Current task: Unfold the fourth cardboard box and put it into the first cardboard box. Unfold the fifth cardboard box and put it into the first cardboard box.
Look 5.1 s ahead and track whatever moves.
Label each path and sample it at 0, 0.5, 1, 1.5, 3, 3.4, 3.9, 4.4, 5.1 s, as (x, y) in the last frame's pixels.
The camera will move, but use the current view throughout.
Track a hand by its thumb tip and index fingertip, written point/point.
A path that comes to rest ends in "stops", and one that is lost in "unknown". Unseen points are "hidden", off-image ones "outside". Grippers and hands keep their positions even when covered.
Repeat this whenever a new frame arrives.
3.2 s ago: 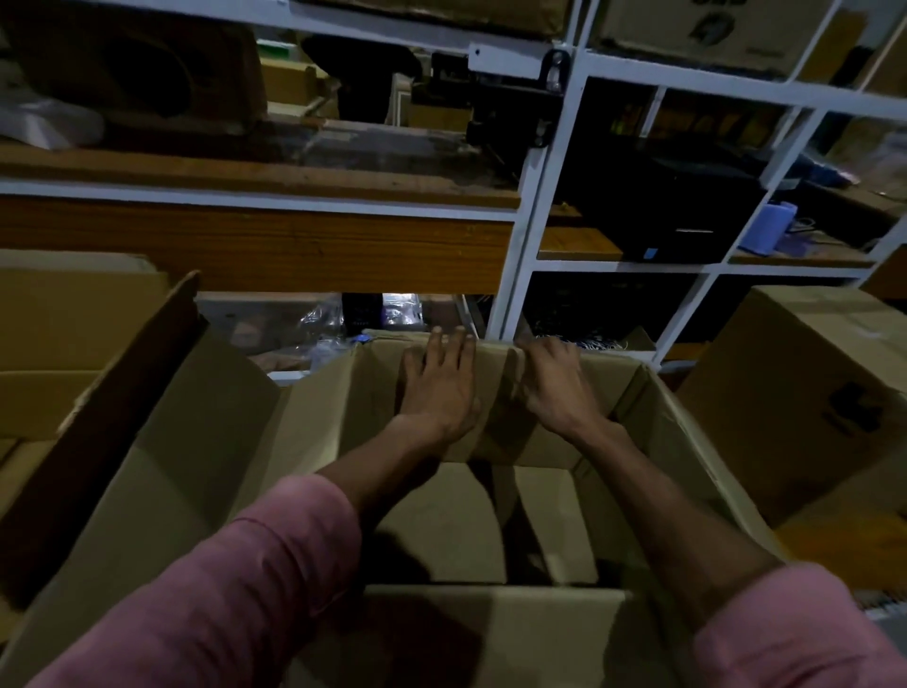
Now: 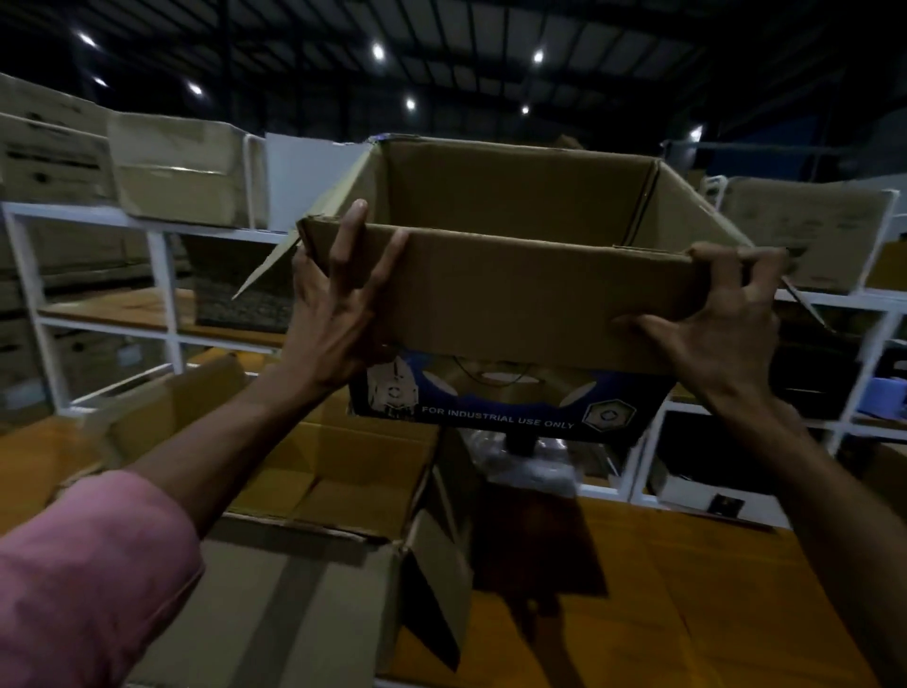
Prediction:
cardboard box with blue industrial-use print: hidden hidden (271, 390) (279, 419) (263, 416) (256, 431) (246, 445) (243, 441) (320, 437)

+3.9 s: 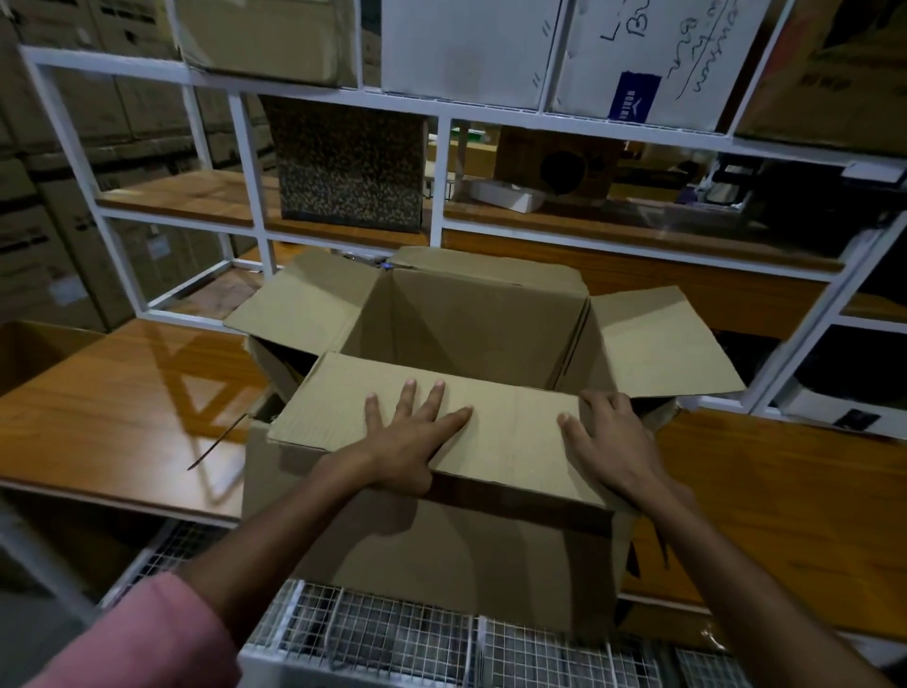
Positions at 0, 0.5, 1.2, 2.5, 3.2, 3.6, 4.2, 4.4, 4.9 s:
cardboard box with blue industrial-use print: (465, 376) (470, 373) (567, 370) hidden hidden hidden hidden hidden hidden
left hand: (425, 477)/(467, 403) (521, 440)/(526, 387) outside outside outside outside outside outside outside
right hand: (564, 411)/(580, 392) (586, 423)/(600, 401) outside outside outside outside outside outside outside

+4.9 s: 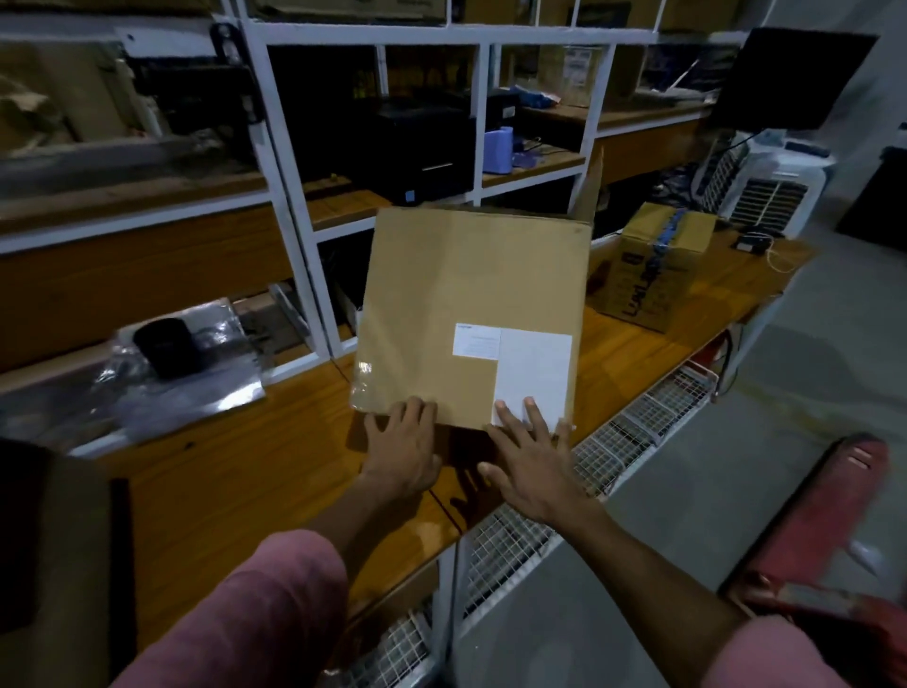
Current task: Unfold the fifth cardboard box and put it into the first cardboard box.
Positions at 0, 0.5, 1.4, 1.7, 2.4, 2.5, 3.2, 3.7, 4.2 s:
plain cardboard box with white labels: (475, 326) (478, 314) (527, 308) (525, 305) (491, 317) (489, 327) (486, 327) (489, 324) (468, 345)
left hand: (441, 454)/(432, 406) (437, 432)/(422, 366) (483, 373)/(477, 321) (500, 347)/(497, 293) (450, 419)/(446, 378) (441, 452)/(437, 405) (435, 394)/(409, 342) (422, 353)/(383, 303) (426, 357)/(396, 316)
right hand: (482, 460)/(489, 421) (507, 436)/(518, 396) (504, 354)/(522, 325) (505, 328)/(527, 303) (452, 416)/(455, 394) (462, 425)/(468, 406) (510, 372)/(535, 353) (553, 318)/(603, 295) (518, 359)/(536, 306)

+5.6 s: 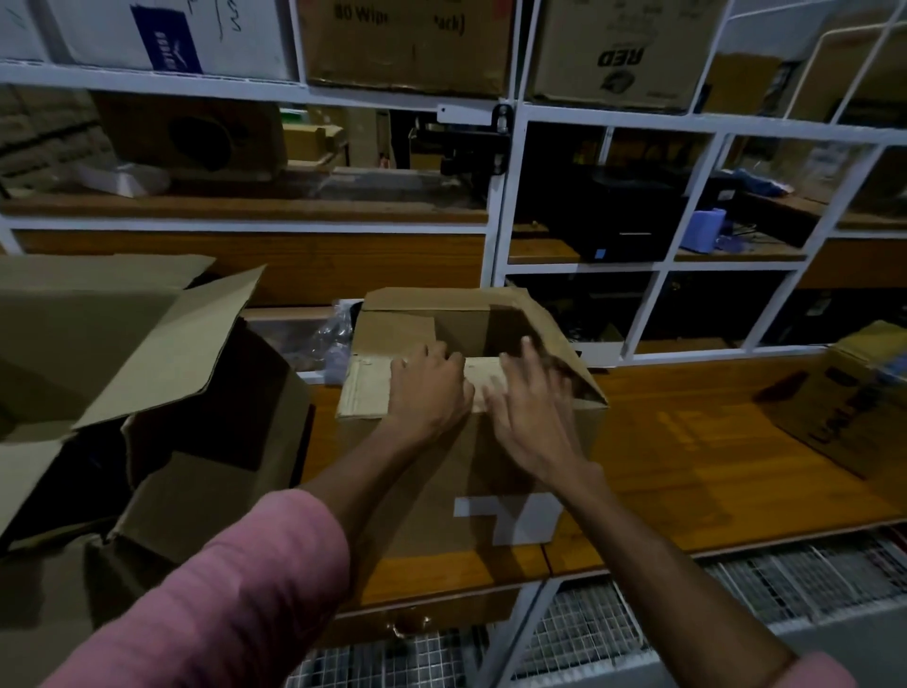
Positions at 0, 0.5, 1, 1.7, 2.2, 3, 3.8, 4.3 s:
plain cardboard box with white labels: (468, 418) (463, 413) (475, 410) (483, 411) (477, 417) (480, 415) (475, 399) (480, 403)
left hand: (467, 376)/(455, 369) (465, 364)/(451, 364) (477, 313)/(461, 318) (498, 431)/(501, 417) (497, 411)/(465, 402) (392, 378)/(389, 382) (437, 461)/(378, 371) (412, 450)/(398, 360)
right hand: (491, 386)/(503, 354) (580, 369)/(573, 381) (562, 337)/(560, 328) (513, 433)/(507, 411) (520, 422)/(510, 418) (517, 435)/(519, 403) (535, 450)/(584, 387) (546, 452)/(573, 383)

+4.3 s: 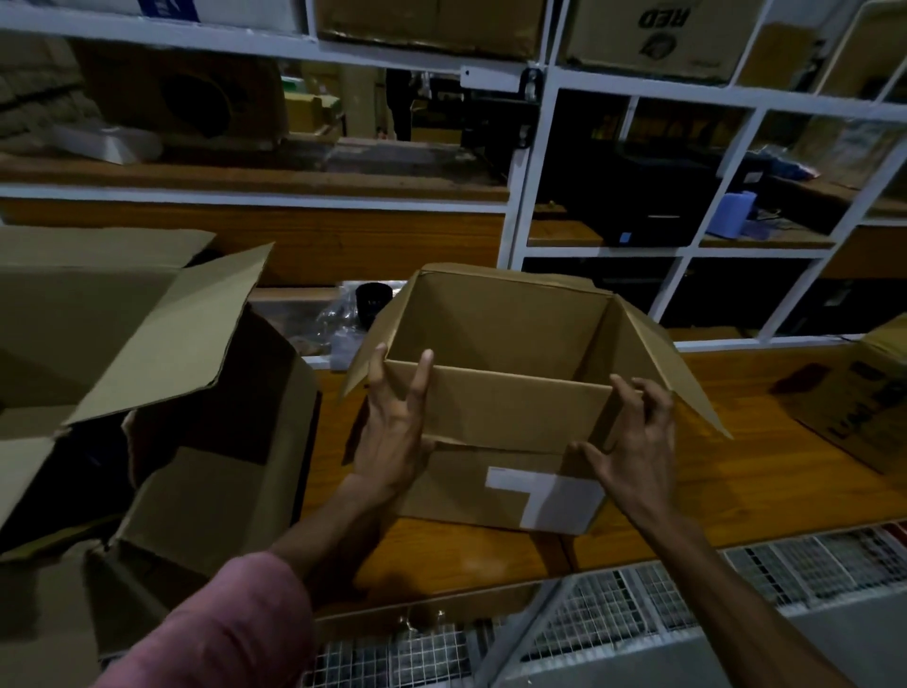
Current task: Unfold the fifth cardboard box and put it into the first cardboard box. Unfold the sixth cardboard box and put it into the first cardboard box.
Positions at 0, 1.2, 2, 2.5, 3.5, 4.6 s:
plain cardboard box with white labels: (510, 397) outside outside outside outside hidden
right hand: (578, 449)/(612, 377) outside outside outside (468, 517)/(521, 482) (821, 433)/(849, 428)

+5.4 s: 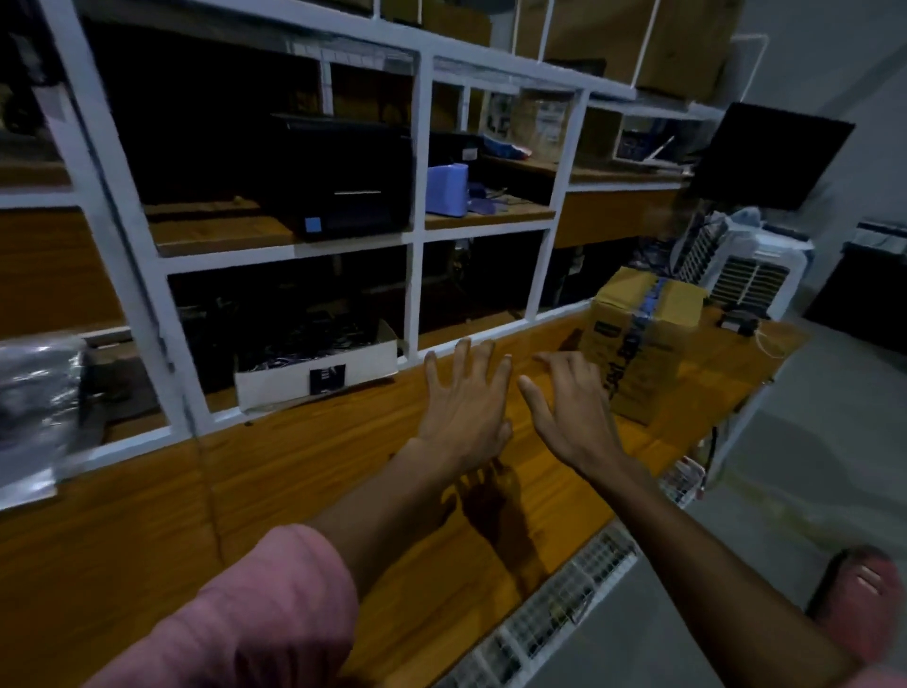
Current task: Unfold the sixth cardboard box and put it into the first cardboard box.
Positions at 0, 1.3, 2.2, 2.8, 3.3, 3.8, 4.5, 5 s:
small yellowish baby wash box with blue tape: (641, 340) (652, 313) (586, 345) (499, 411) (471, 416) (349, 460) outside outside
left hand: (511, 415)/(508, 348) (604, 376)/(597, 337) (575, 348)/(550, 314) (472, 364)/(430, 347) (467, 381)/(406, 376) (342, 474)/(276, 411) outside outside
right hand: (525, 378)/(536, 358) (616, 381)/(606, 379) (608, 354)/(618, 332) (556, 361)/(549, 351) (500, 378)/(493, 342) (400, 428)/(398, 370) outside/(48, 550) outside

